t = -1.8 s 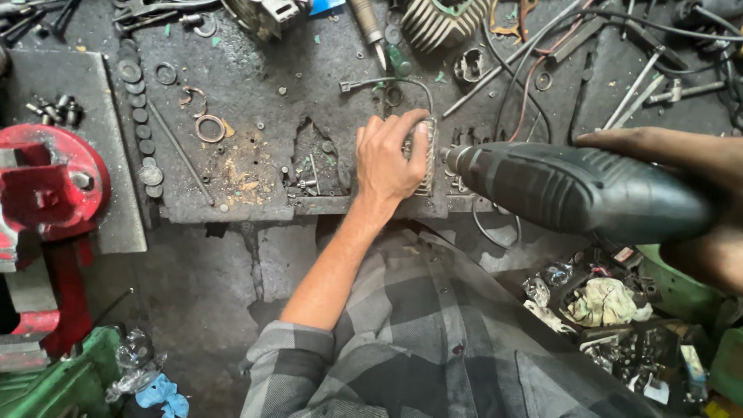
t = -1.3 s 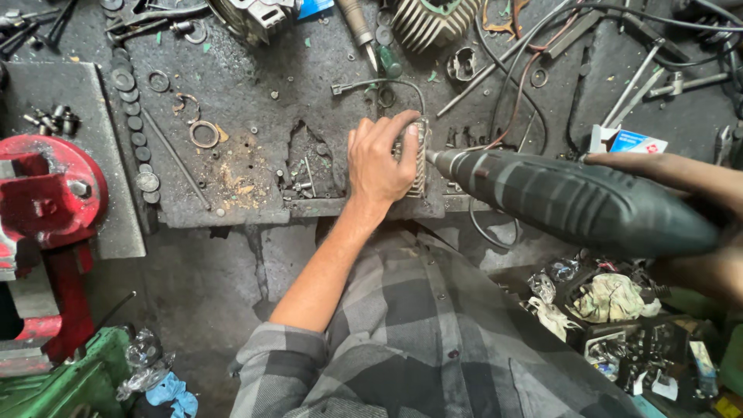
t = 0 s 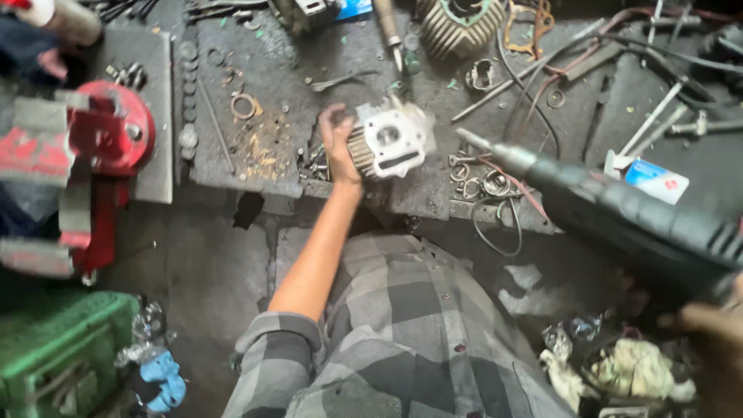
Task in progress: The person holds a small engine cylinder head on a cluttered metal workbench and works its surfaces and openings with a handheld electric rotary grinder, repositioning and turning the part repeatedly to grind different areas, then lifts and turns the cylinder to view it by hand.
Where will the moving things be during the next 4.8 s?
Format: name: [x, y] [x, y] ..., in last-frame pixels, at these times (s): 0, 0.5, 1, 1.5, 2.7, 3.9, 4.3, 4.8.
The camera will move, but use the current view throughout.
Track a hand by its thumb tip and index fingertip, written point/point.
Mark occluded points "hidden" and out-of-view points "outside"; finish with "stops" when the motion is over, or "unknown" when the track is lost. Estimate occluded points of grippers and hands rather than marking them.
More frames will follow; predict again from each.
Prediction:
finned metal engine cylinder head: [390, 142] [437, 166] [444, 184] [396, 184] [358, 171] stops
dark grey corded electric rotary grinder: [621, 221] [581, 265] [558, 285] [506, 286] [426, 292] [440, 290] [460, 323] [446, 270]
left hand: [349, 122]/[347, 106] [424, 185]/[395, 170] [472, 149]/[462, 130] [378, 130]/[385, 127] [379, 137]/[355, 122] [373, 126]/[351, 132] [371, 124]/[347, 128] [371, 131]/[349, 130]
right hand: [660, 295]/[649, 250] [604, 360]/[595, 325] [572, 364]/[566, 329] [527, 358]/[514, 328] [466, 351]/[448, 292] [497, 361]/[470, 270] [477, 391]/[475, 346] [473, 335]/[459, 300]

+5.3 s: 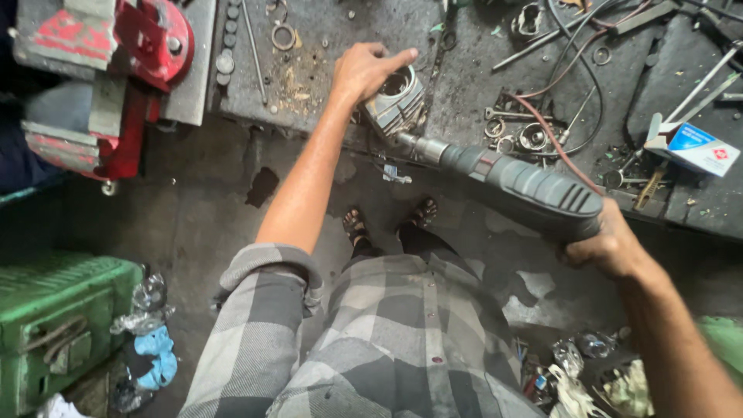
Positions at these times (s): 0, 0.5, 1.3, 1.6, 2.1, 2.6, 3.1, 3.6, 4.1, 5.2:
finned metal engine cylinder head: [396, 102] [395, 104] [396, 98] [395, 98] [396, 105] [396, 103] [388, 91] [413, 66] [407, 47] [428, 58]
dark grey corded electric rotary grinder: [520, 188] [562, 130] [454, 234] [422, 251] [435, 241] [405, 260] [464, 228] [544, 266] [494, 201] [461, 198]
left hand: [412, 54]/[386, 70] [411, 56]/[382, 76] [407, 50]/[381, 72] [408, 49]/[382, 66] [421, 61]/[390, 69] [412, 55]/[382, 55] [374, 36]/[356, 29] [448, 63]/[424, 29] [444, 2]/[427, 4] [456, 10]/[432, 11]
right hand: [577, 244]/[556, 206] [654, 175]/[612, 141] [458, 295]/[477, 235] [435, 303]/[458, 252] [438, 307]/[456, 244] [420, 329]/[436, 253] [462, 316]/[494, 258] [530, 338]/[547, 296] [511, 275]/[525, 215] [477, 272]/[507, 217]

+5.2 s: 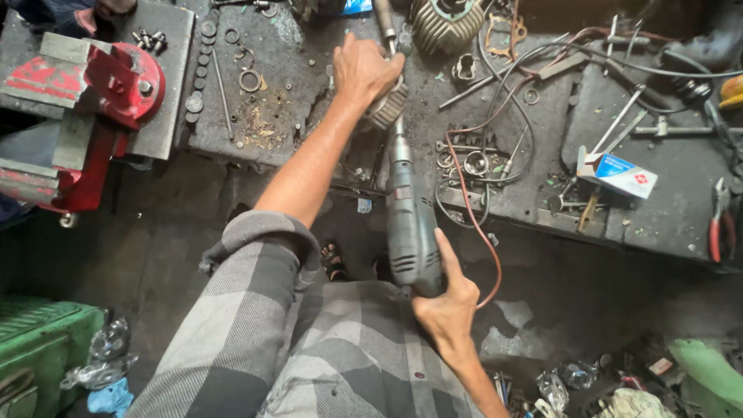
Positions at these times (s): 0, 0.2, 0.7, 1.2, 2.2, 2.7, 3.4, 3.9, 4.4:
finned metal engine cylinder head: [382, 100] [370, 96] [359, 87] [364, 86] [372, 101] [371, 101] [376, 98] [370, 91] [370, 88]
dark grey corded electric rotary grinder: [410, 221] [446, 244] [435, 196] [415, 206] [464, 185] [488, 166] [415, 219] [475, 161] [431, 206]
left hand: [400, 59]/[381, 60] [390, 50]/[373, 56] [383, 38]/[365, 49] [379, 38]/[364, 52] [397, 61]/[381, 72] [392, 53]/[374, 67] [395, 49]/[377, 60] [402, 51]/[387, 58] [399, 49]/[387, 52]
right hand: [429, 291]/[451, 236] [439, 302]/[461, 240] [444, 277]/[460, 218] [415, 258]/[440, 212] [501, 246]/[493, 189] [520, 232]/[500, 197] [430, 277]/[454, 218] [495, 253]/[487, 184] [424, 260]/[435, 226]

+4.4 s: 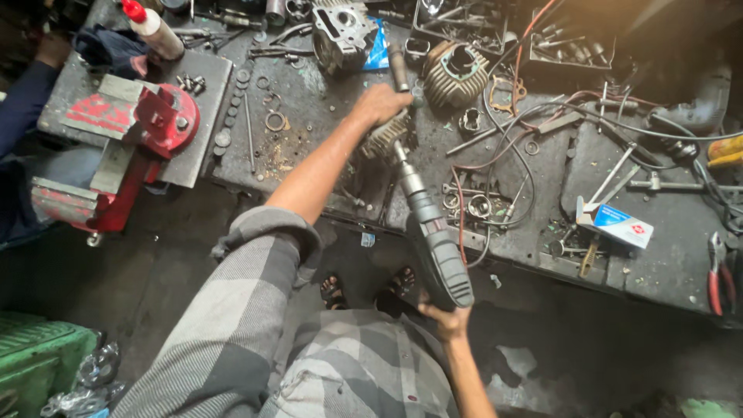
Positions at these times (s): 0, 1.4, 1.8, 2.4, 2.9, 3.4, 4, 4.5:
finned metal engine cylinder head: [384, 134] [405, 185] [401, 176] [400, 176] [403, 184] [409, 180] [413, 182] [405, 184]
dark grey corded electric rotary grinder: [437, 244] [506, 314] [468, 321] [436, 304] [431, 292] [439, 292] [427, 313] [447, 334]
left hand: [412, 102]/[400, 103] [440, 146]/[437, 131] [400, 142]/[397, 127] [409, 140]/[399, 143] [418, 151]/[405, 152] [411, 140]/[400, 144] [418, 146]/[402, 146] [424, 151]/[409, 152]
right hand: [429, 296]/[440, 264] [485, 401]/[484, 368] [470, 408]/[464, 375] [435, 370]/[438, 337] [415, 345]/[415, 329] [419, 346]/[419, 334] [425, 372]/[458, 328] [442, 408]/[465, 340]

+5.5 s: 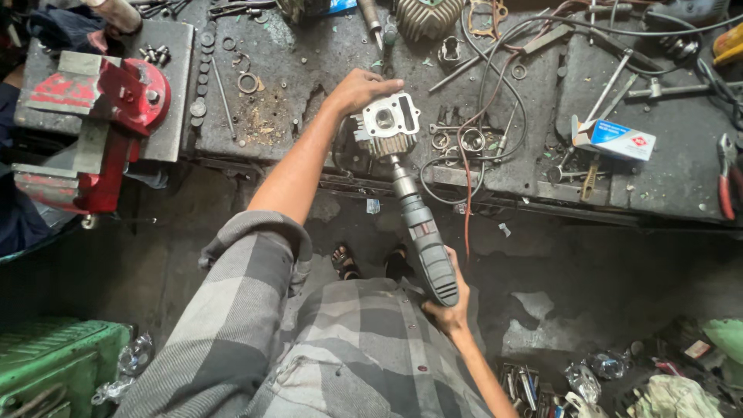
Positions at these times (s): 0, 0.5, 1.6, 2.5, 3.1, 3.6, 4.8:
finned metal engine cylinder head: [388, 124] [389, 127] [390, 133] [391, 141] [391, 140] [392, 133] [397, 129]
dark grey corded electric rotary grinder: [426, 242] [441, 245] [400, 258] [406, 265] [391, 260] [405, 260] [453, 261]
left hand: [405, 83]/[394, 91] [403, 87]/[391, 98] [404, 93]/[390, 104] [411, 104]/[398, 111] [411, 103]/[400, 113] [395, 92]/[388, 106] [416, 91]/[399, 88]
right hand: [428, 305]/[445, 253] [455, 311]/[462, 256] [399, 302]/[428, 263] [406, 309]/[422, 266] [388, 285]/[417, 253] [398, 288]/[431, 255] [470, 328]/[483, 276]

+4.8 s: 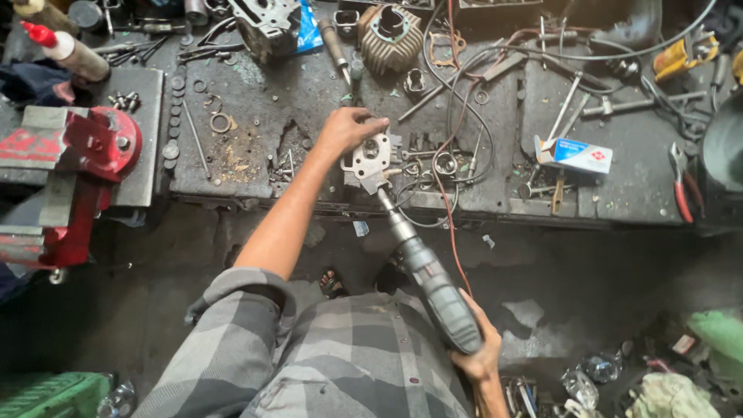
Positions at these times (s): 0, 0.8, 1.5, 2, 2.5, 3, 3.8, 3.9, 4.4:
dark grey corded electric rotary grinder: [435, 284] [408, 288] [399, 292] [416, 288] [429, 280] stops
right hand: [457, 351]/[465, 297] [407, 319]/[433, 288] [399, 330]/[423, 292] [429, 350]/[437, 298] [448, 350]/[437, 310] [430, 353]/[423, 312] [416, 343]/[413, 315] [416, 344]/[413, 316] [423, 347]/[416, 327]

